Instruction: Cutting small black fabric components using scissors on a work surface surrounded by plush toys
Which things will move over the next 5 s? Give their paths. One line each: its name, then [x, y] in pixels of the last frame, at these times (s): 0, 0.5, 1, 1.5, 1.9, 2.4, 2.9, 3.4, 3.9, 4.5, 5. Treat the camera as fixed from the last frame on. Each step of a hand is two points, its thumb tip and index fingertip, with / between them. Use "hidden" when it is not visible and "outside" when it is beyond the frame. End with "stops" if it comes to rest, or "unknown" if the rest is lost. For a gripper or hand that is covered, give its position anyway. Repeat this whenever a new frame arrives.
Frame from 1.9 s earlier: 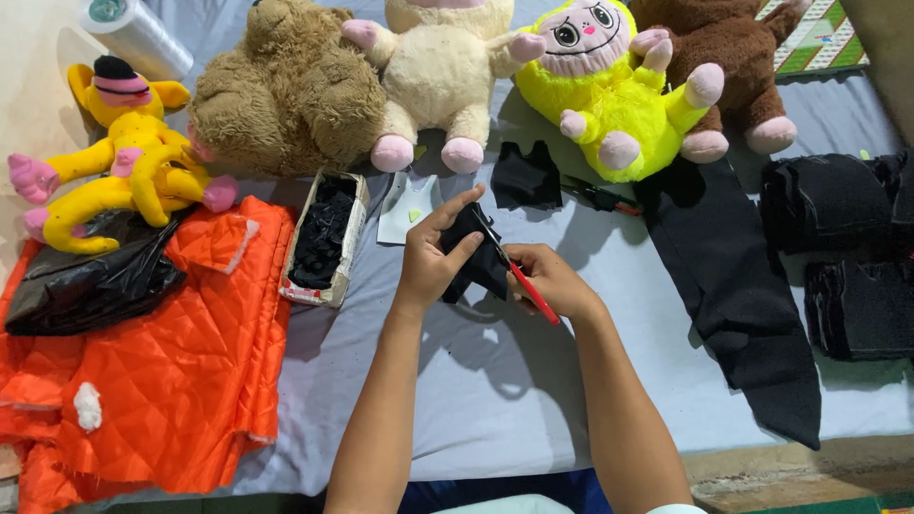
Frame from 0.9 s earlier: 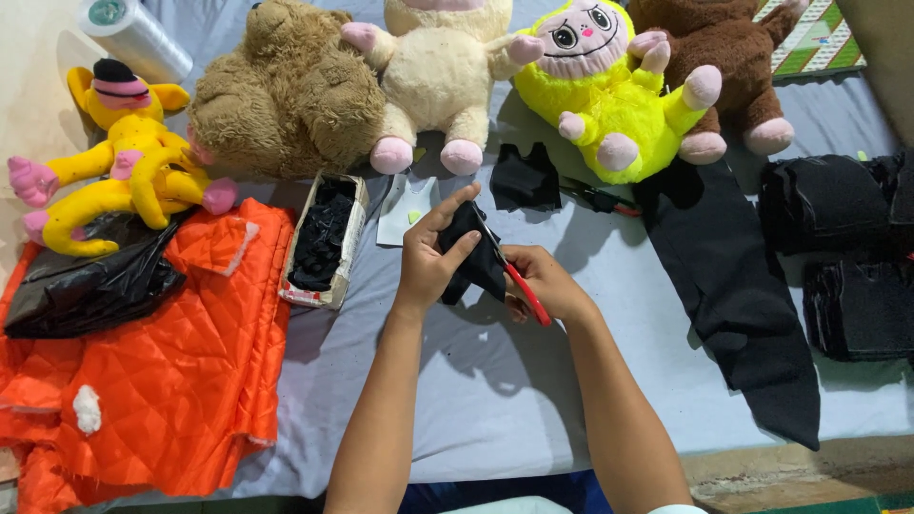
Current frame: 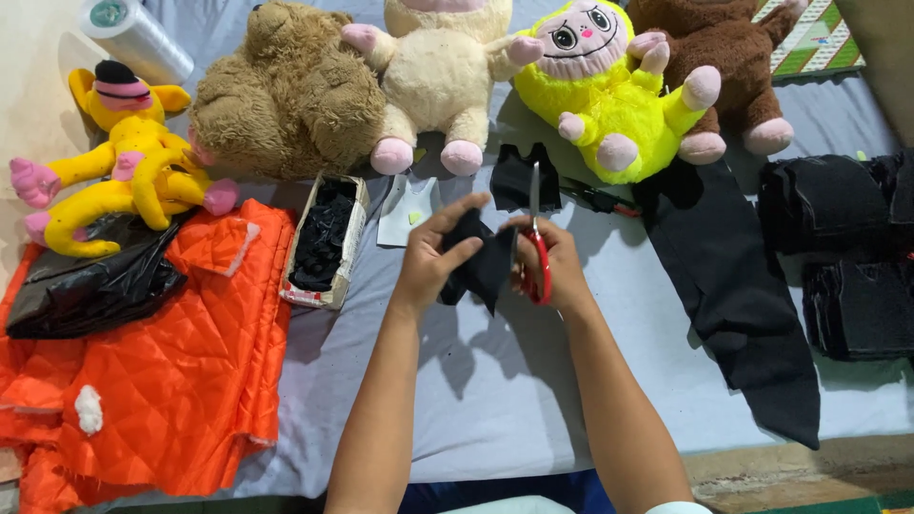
red-handled scissors: [537, 243] [539, 237] [540, 257] [516, 268] [516, 265] [513, 262] [523, 249] [556, 251] [583, 249] [515, 316] [503, 324]
small black fabric piece: [480, 263] [493, 261] [469, 241] [457, 249] [469, 257] [475, 257] [479, 265] [515, 298] stops
left hand: [485, 241]/[479, 194] [496, 241]/[496, 209] [469, 216]/[464, 182] [467, 218]/[455, 184] [478, 231]/[469, 193] [483, 232]/[473, 193] [484, 234]/[475, 200] [483, 227]/[475, 214] [475, 226]/[476, 223] [472, 236]/[469, 228] [470, 265]/[461, 246]
right hand: [506, 240]/[503, 233] [504, 230]/[512, 223] [523, 249]/[509, 263] [491, 263]/[496, 286] [493, 258]/[498, 280] [486, 254]/[490, 276] [492, 252]/[496, 246] [524, 242]/[528, 236] [561, 232]/[553, 233] [494, 306]/[482, 318] [476, 317]/[477, 336]

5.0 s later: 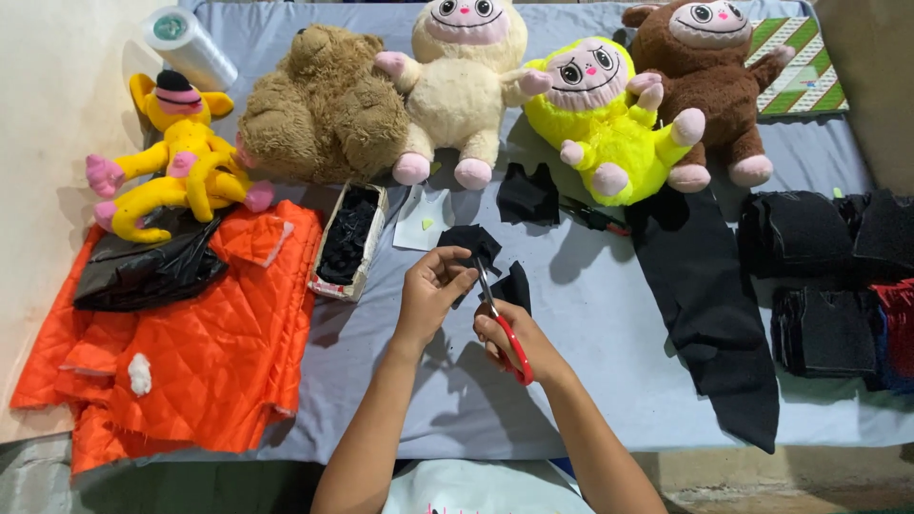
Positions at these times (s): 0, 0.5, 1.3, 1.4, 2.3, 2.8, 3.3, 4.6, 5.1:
red-handled scissors: [500, 323] [494, 326] [572, 273] [572, 272] [531, 296] [529, 292] [543, 270] stops
small black fabric piece: [511, 290] [511, 290] [511, 290] [511, 290] [493, 327] [484, 313] [493, 292] [487, 280] [488, 263]
left hand: [474, 270]/[468, 253] [467, 282]/[471, 275] [355, 201]/[349, 205] [353, 203]/[350, 206] [497, 331]/[495, 297] [479, 305]/[496, 287] [478, 270]/[485, 263] [480, 267]/[484, 239] [452, 256]/[485, 236]
right hand: [477, 315]/[476, 332] [468, 324]/[478, 347] [556, 258]/[545, 273] [556, 259]/[544, 273] [505, 318]/[503, 299] [504, 300]/[498, 288] [523, 268]/[517, 259] [520, 263]/[528, 256] [534, 248]/[523, 244]

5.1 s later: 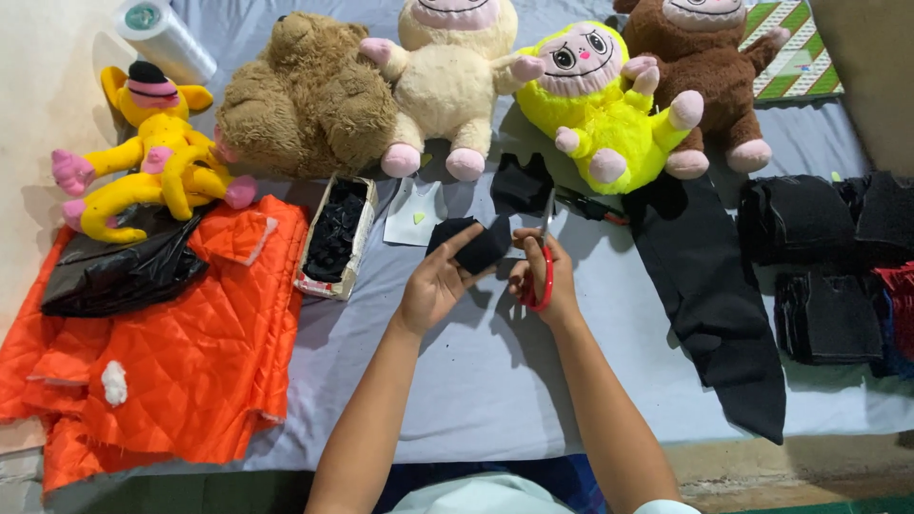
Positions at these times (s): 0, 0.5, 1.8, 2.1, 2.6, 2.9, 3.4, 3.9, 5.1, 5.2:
red-handled scissors: [543, 254] [539, 264] [530, 263] [533, 260] [530, 268] [512, 283] stops
small black fabric piece: [484, 246] [490, 245] [483, 269] [488, 272] [468, 240] [464, 233] stops
left hand: [446, 245]/[480, 224] [452, 244]/[478, 217] [474, 257]/[486, 239] [481, 264]/[500, 258] [480, 241]/[472, 214] [478, 243]/[467, 206] stops
right hand: [531, 235]/[519, 233] [510, 264]/[509, 252] [497, 266]/[501, 251] [502, 265]/[506, 251] [507, 265]/[499, 259] [495, 289]/[480, 285] [489, 288]/[479, 288] [480, 286]/[479, 291] [480, 286]/[484, 297] [479, 285]/[484, 298]

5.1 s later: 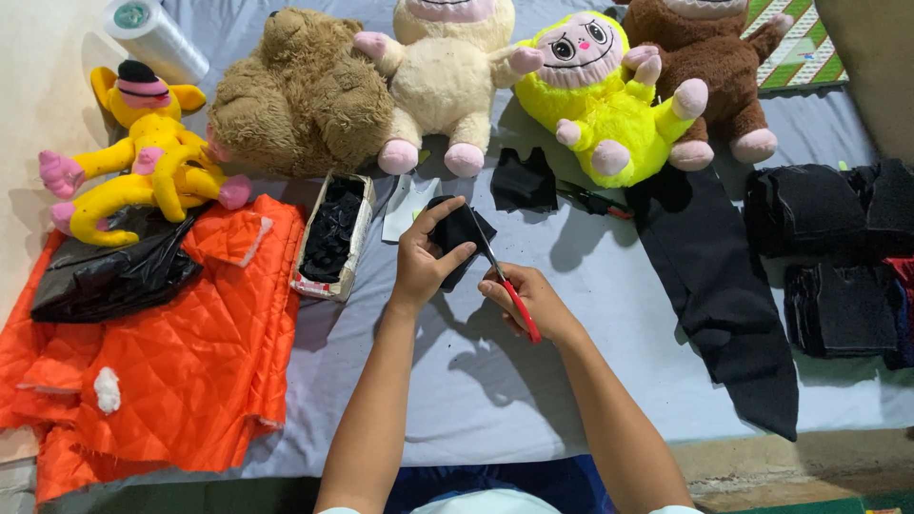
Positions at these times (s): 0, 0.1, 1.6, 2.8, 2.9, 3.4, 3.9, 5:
red-handled scissors: [507, 283] [507, 283] [516, 284] [515, 283] [515, 283] [535, 264] [544, 255] [518, 287]
small black fabric piece: [458, 234] [458, 235] [476, 240] [475, 240] [475, 240] [472, 240] [489, 257] [461, 254]
left hand: [476, 246]/[461, 199] [477, 248]/[462, 200] [492, 259]/[481, 210] [491, 260]/[481, 209] [492, 259]/[482, 210] [490, 258]/[480, 206] [503, 255]/[501, 225] [457, 221]/[442, 225]
right hand: [481, 286]/[485, 297] [479, 285]/[485, 298] [488, 278]/[488, 290] [487, 275]/[491, 292] [487, 275]/[493, 293] [511, 253]/[502, 256] [510, 258]/[515, 256] [499, 281]/[503, 305]

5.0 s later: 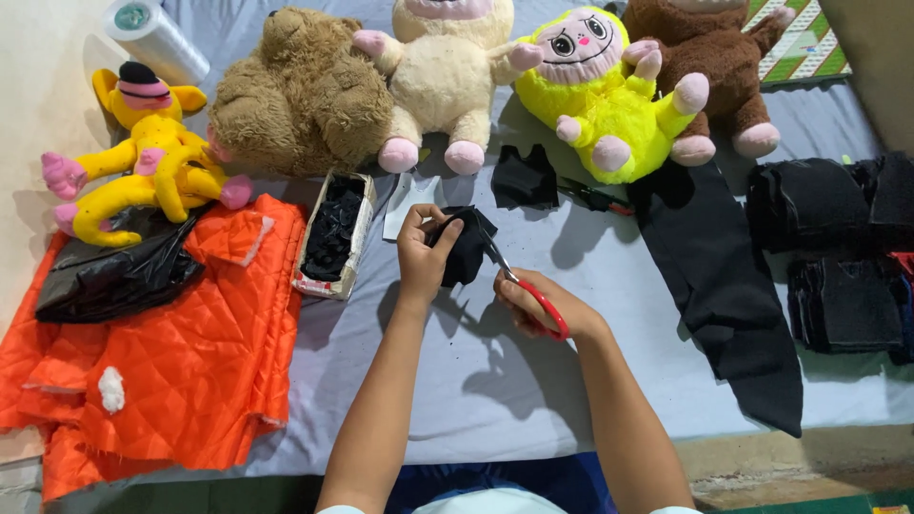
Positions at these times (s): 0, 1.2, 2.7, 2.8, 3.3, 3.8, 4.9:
small black fabric piece: [463, 251] [472, 257] [473, 260] [473, 260] [471, 259] [469, 259] [477, 268]
left hand: [458, 218]/[443, 223] [481, 232]/[454, 226] [481, 233]/[453, 224] [480, 233]/[452, 222] [477, 231]/[449, 221] [478, 233]/[451, 221] [492, 248]/[470, 227]

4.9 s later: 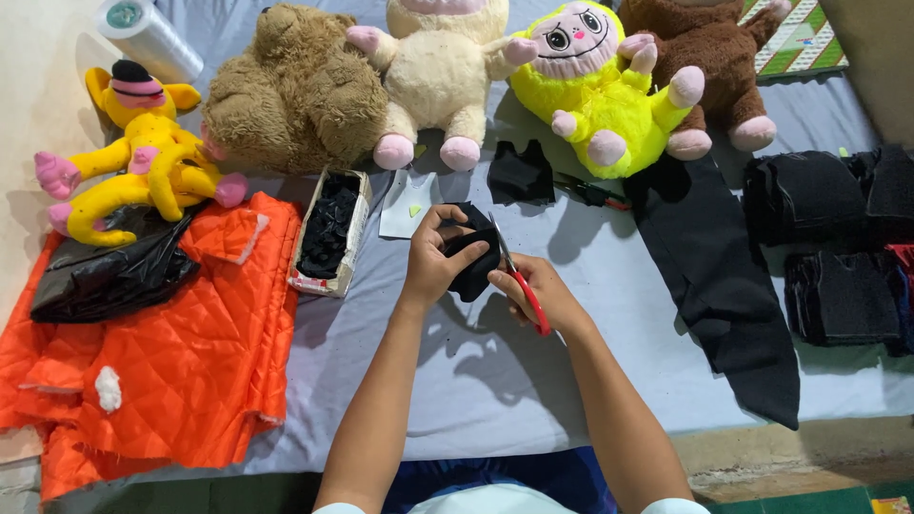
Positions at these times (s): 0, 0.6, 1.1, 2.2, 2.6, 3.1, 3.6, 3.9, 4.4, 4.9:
red-handled scissors: [517, 277] [578, 237] [563, 238] [504, 264] [498, 261] [501, 261] [506, 261] [508, 258] stops
small black fabric piece: [473, 264] [473, 297] stops
left hand: [487, 244]/[465, 223] [491, 249]/[492, 240] [484, 220]/[487, 218] [431, 195]/[441, 188] [448, 204]/[459, 199] [447, 205]/[453, 196] [436, 205]/[433, 195] [404, 199]/[401, 189] [310, 159]/[332, 191] [320, 166]/[333, 182]
right hand: [490, 273]/[499, 288] [555, 216]/[554, 226] [528, 245]/[539, 228] [495, 248]/[467, 259] [487, 247]/[468, 276] [483, 250]/[470, 271] [488, 245]/[473, 278] [489, 242]/[475, 268] [485, 245]/[475, 268] [486, 243]/[479, 260]

